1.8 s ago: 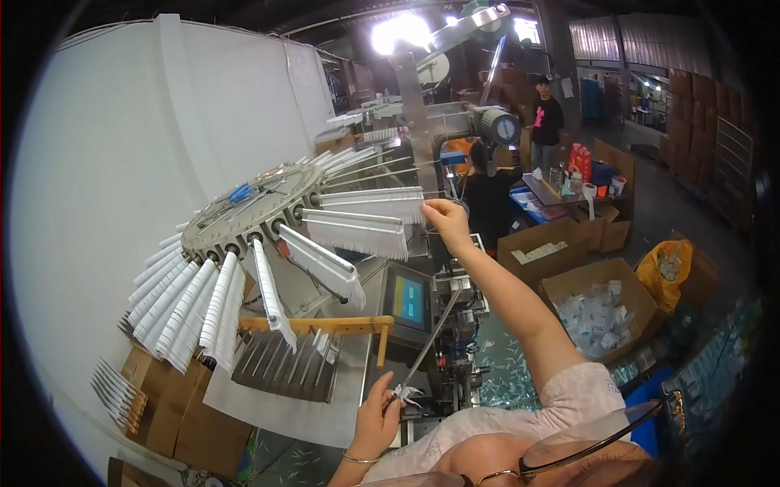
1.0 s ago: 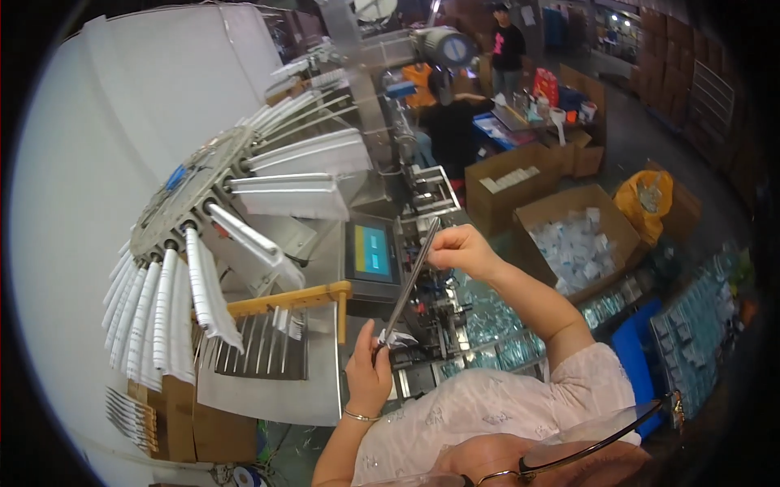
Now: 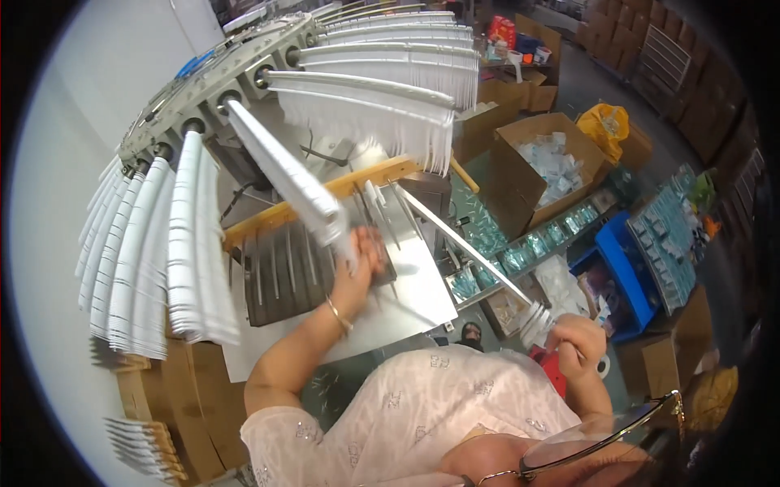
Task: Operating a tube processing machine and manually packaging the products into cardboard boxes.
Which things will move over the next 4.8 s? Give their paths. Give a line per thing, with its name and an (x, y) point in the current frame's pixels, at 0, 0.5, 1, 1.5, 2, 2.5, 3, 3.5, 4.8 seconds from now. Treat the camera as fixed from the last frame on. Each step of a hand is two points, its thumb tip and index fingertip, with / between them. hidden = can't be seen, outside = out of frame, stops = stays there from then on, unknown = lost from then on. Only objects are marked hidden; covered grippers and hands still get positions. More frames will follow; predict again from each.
thin metal transfer rod: (475, 256) (436, 317) (429, 327) (414, 379) (324, 264) (312, 277) stops
wooden rack with mostly bare metal pins: (327, 195) (327, 195) (327, 195) (327, 195) (327, 195) (284, 202) (169, 371) (134, 388) (127, 379)
wooden pin rack full of white picks: (146, 426) (146, 426) (146, 426) (146, 426) (146, 426) (146, 426) (146, 426) (146, 426) (151, 385)
left hand: (380, 244)/(384, 233) (369, 201)/(377, 210) (376, 209)/(389, 212) (343, 357)/(349, 345) (282, 281)/(279, 269) (197, 238)/(198, 226) (129, 399)/(123, 392) (248, 473)/(246, 469) (106, 412)/(104, 405)
right hand: (565, 333)/(558, 326) (482, 374)/(478, 364) (487, 389)/(482, 381) (494, 397)/(484, 393) (377, 250)/(382, 241) (447, 154)/(455, 122) (251, 348)/(238, 332) (160, 374)/(164, 373) (187, 408)/(193, 405)

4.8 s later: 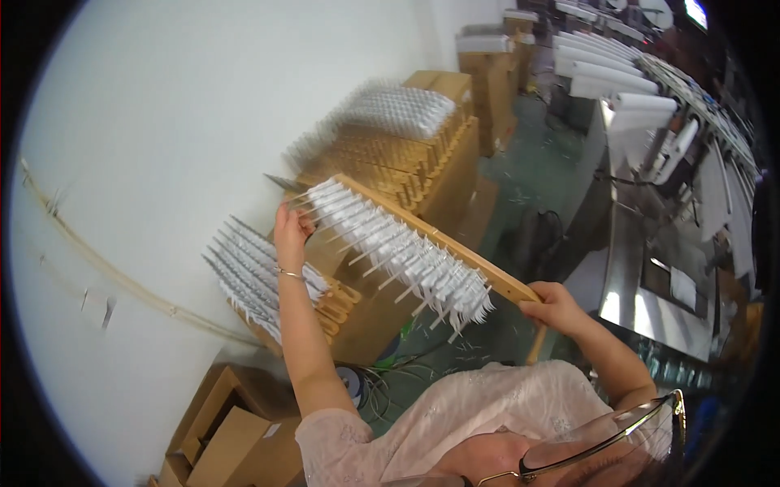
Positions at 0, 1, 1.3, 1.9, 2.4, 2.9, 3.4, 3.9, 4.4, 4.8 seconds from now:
thin metal transfer rod: (679, 282) (679, 282) (679, 282) (679, 282) (678, 290) (677, 297) (677, 304) (661, 314) (662, 299) (657, 303)
wooden pin rack full of white picks: (414, 237) (672, 258) (680, 247) (673, 221) (667, 223) stops
bunch of white picks: (324, 195) (585, 234) (589, 224) (594, 207) (597, 196) hidden hidden hidden (634, 230) (631, 295)
left hand: (293, 209)/(295, 200) (600, 253)/(599, 250) (637, 238)/(621, 246) (627, 211)/(626, 201) (662, 229)/(646, 219) (623, 246)/(625, 237) (629, 285)/(631, 274) (618, 294)/(628, 282) (625, 210)/(629, 213) (635, 250)/(637, 256)
right hand: (522, 305)/(523, 305) (735, 286)/(732, 286) (734, 269)/(730, 272) (728, 257)/(723, 262) (728, 259)/(723, 254) (732, 270)/(729, 262) (685, 323)/(692, 317) (673, 358)/(666, 356) (646, 391)/(654, 378) (636, 380)/(644, 369)

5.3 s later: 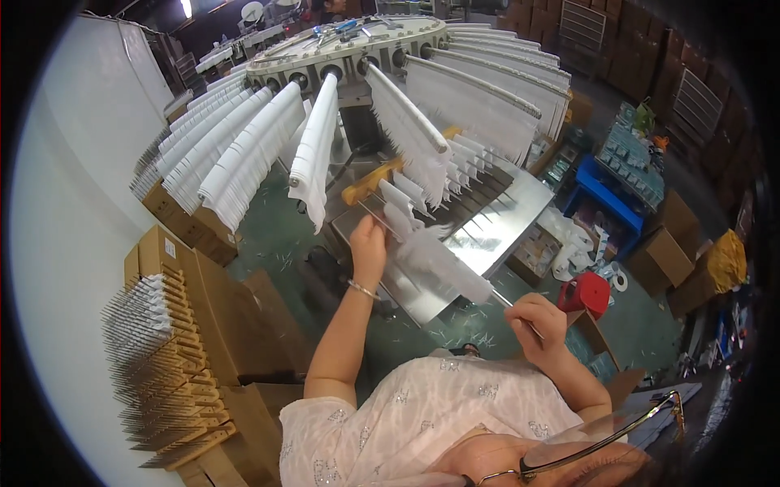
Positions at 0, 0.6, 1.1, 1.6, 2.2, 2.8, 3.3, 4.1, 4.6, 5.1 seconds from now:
thin metal transfer rod: (461, 268) (527, 297) (582, 205) (582, 118) (582, 122) (540, 87) (524, 77) (479, 33) (449, 23) (431, 27)
bunch of white picks: (436, 258) (514, 308) (562, 214) (562, 125) (573, 139) (529, 101) (512, 97) (468, 46) (436, 37) (417, 41)
left hand: (383, 220)/(392, 215) (453, 264)/(453, 259) (538, 243)/(539, 256) (592, 166)/(591, 168) (535, 117)/(537, 116) (503, 93)/(501, 91) (489, 87)/(486, 86) (449, 39)/(450, 26) (466, 63)/(463, 51) (508, 127)/(507, 122)
right hand: (519, 319)/(515, 312) (613, 321)/(595, 327) (629, 174)/(626, 169) (597, 163)/(595, 161) (614, 129)/(609, 131) (559, 83)/(555, 85) (536, 71)/(533, 72) (499, 36)/(495, 37) (465, 19)/(460, 22) (450, 18)/(446, 23)

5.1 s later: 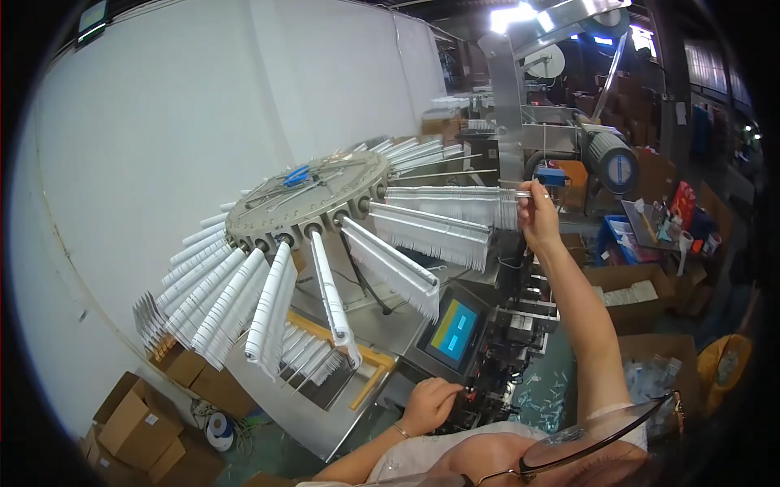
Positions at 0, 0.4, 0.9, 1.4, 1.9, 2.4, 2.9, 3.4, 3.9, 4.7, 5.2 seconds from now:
thin metal transfer rod: (463, 192) (460, 191) (458, 190) (464, 191) (466, 189) (471, 190) (459, 191) (462, 190) (535, 197) (399, 429) (304, 369)
left hand: (456, 391)/(462, 386) (440, 407)/(445, 403) (439, 415)/(444, 410) (437, 417)/(441, 413) (431, 421)/(435, 417) (430, 422)/(434, 418) (430, 424)/(434, 421) (428, 427)/(432, 422) (429, 429)/(432, 424) (368, 445)/(367, 428) (298, 370)/(292, 358)
right hand: (539, 179)/(525, 187) (540, 179)/(528, 196) (536, 178)/(524, 196) (545, 179)/(531, 195) (548, 179)/(534, 194) (556, 178)/(542, 194) (538, 178)/(522, 195) (544, 180)/(529, 197) (593, 185)/(583, 194) (462, 415)/(442, 406) outside

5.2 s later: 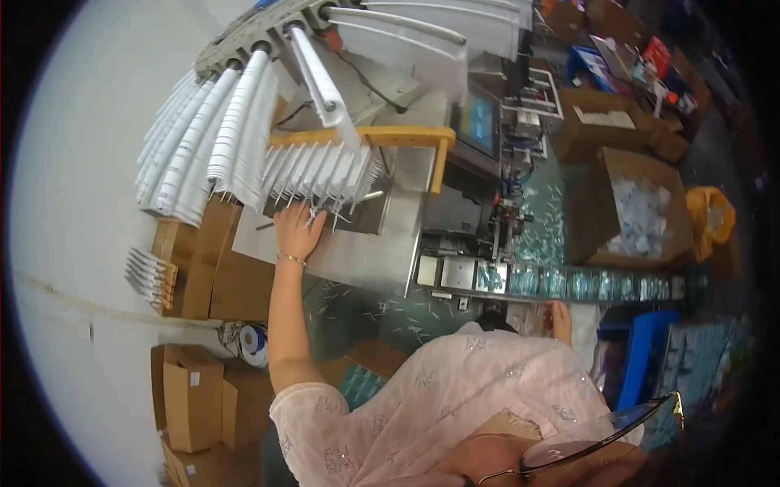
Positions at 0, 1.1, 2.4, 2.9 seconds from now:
red plastic stool: hidden hidden (525, 387) (516, 406)
left hand: (326, 212)/(314, 202) (360, 280)/(348, 265) (529, 406)/(525, 397) (516, 421)/(512, 406)
right hand: (558, 304)/(549, 305) (559, 359)/(562, 363) (658, 287)/(656, 289) unknown

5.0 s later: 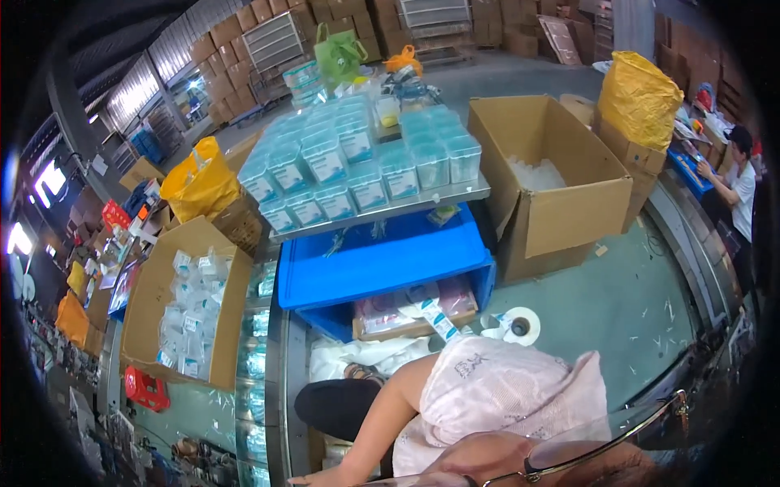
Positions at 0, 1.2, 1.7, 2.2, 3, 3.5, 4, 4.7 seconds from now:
bunch of teal wrapped picks: hidden hidden hidden hidden (259, 288) (279, 286) (273, 297) (274, 463)
left hand: (337, 437)/(305, 423) outside unknown
right hand: (302, 486)/(282, 480) outside (339, 472)/(320, 482) (310, 426)/(296, 434) (265, 298)/(260, 291) (274, 296)/(277, 277) (271, 308)/(267, 299) (304, 477)/(265, 452)

